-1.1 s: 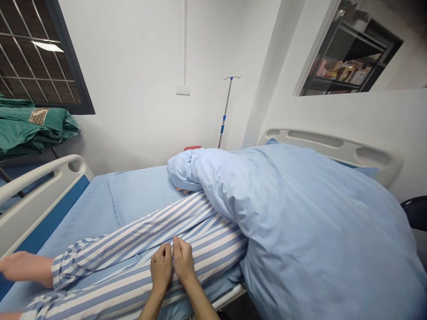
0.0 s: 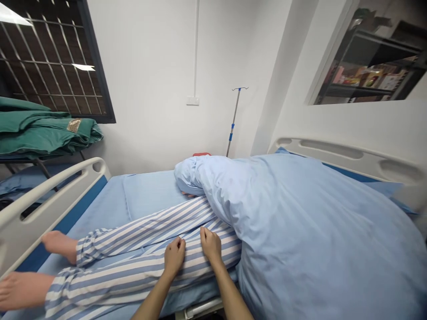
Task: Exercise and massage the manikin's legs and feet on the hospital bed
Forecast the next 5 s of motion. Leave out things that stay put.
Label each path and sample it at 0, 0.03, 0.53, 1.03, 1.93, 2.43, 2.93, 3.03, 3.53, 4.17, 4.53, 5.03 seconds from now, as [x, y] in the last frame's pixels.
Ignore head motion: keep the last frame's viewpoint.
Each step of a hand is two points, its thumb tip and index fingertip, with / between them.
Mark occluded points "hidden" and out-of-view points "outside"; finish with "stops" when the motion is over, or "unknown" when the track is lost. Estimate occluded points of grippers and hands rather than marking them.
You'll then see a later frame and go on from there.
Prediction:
left hand: [182, 240]/[182, 249] [177, 241]/[177, 250] [102, 265]/[102, 271] [66, 303]/[55, 307] [51, 311]/[50, 314] [88, 278]/[84, 286] [91, 268]/[93, 271] [92, 268]/[95, 271] [92, 268]/[97, 267] stops
right hand: [203, 228]/[201, 237] [202, 228]/[201, 237] [199, 232]/[200, 238] [198, 233]/[200, 238] [198, 232]/[200, 238] [198, 232]/[200, 238] [198, 232]/[200, 239] [198, 233]/[200, 240] [171, 233]/[173, 237] [100, 249]/[106, 235] [97, 254]/[98, 243] [91, 258]/[96, 242]

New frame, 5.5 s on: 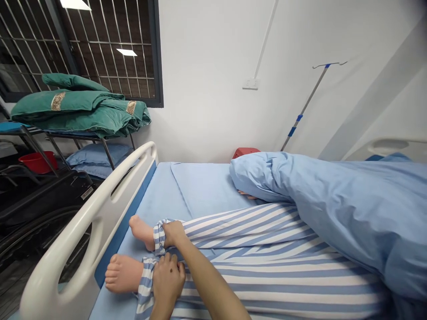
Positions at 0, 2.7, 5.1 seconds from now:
manikin's right leg in striped pajamas: [215, 229] [247, 159] [226, 205]
left hand: [176, 262]/[176, 263] [176, 271]/[177, 268] [177, 266]/[176, 269]
right hand: [164, 247]/[165, 230] [237, 118]/[236, 118] [175, 195]/[175, 184]

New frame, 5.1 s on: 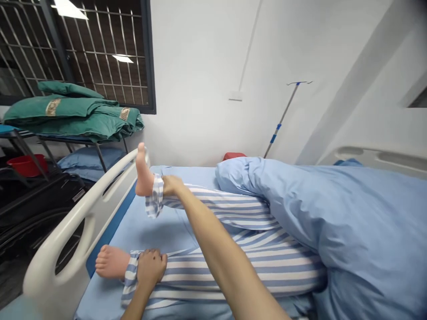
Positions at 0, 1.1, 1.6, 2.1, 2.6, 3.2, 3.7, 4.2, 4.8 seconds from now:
manikin's right leg in striped pajamas: [204, 202] hidden hidden [209, 201] [182, 211] [180, 212] [244, 291] stops
manikin's left leg in striped pajamas: [200, 274] [200, 274] [200, 274] [200, 274] [200, 274] [200, 274] [200, 274] [200, 274] [209, 284]
left hand: [160, 256]/[160, 260] [159, 260]/[161, 261] [159, 259]/[160, 260] [158, 224]/[151, 206] [130, 228]/[129, 231] [122, 235]/[123, 235] [109, 260]/[108, 254] [120, 281]/[122, 279] [123, 279]/[125, 273]

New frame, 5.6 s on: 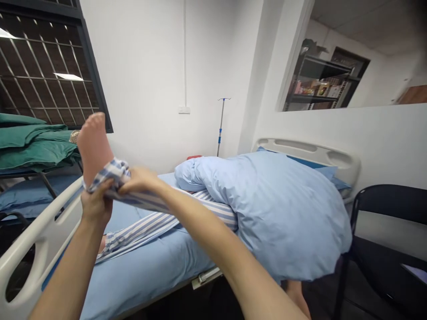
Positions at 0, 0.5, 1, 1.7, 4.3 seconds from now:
manikin's left leg in striped pajamas: [157, 201] [159, 179] [150, 254] [150, 242] [183, 175]
left hand: [112, 177]/[105, 168] [133, 150]/[122, 140] [90, 275]/[84, 276] [90, 254]/[76, 256] [156, 125]/[125, 121]
right hand: [118, 194]/[127, 182] [135, 162]/[143, 161] [87, 259]/[88, 246] [93, 272]/[102, 249] [156, 150]/[160, 149]

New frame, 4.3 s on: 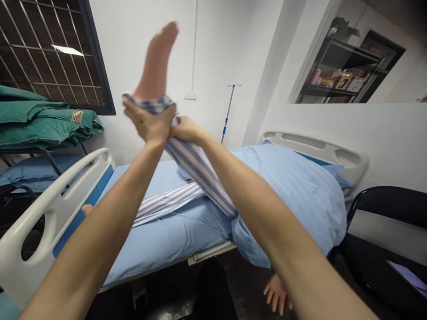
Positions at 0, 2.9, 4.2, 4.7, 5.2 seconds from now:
manikin's left leg in striped pajamas: [188, 160] [164, 231] stops
left hand: [162, 105]/[129, 98] [87, 256]/[83, 260] [128, 227]/[128, 232] stops
right hand: [161, 132]/[165, 132] [168, 219]/[169, 220] [166, 220]/[164, 222] [149, 228]/[148, 227] [148, 228]/[148, 229]

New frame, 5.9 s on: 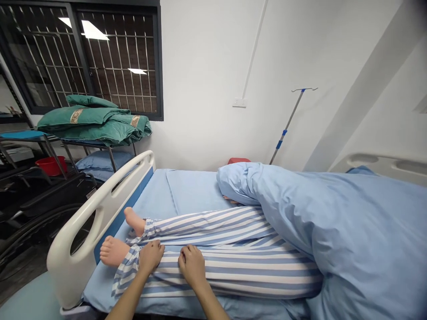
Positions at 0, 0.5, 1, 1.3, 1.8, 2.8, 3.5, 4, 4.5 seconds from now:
manikin's right leg in striped pajamas: [197, 225] [197, 225] [197, 225] [197, 225] [197, 225] [197, 225] [206, 204] [233, 185] [215, 189]
left hand: [161, 244]/[160, 249] [161, 231]/[162, 237] unknown
right hand: [184, 254]/[182, 255] [165, 232]/[165, 240] [162, 201]/[163, 210] [166, 204]/[167, 213] [168, 208]/[167, 216] [165, 210]/[165, 217] [187, 211]/[187, 211] [237, 188]/[233, 188] [213, 193]/[209, 193]

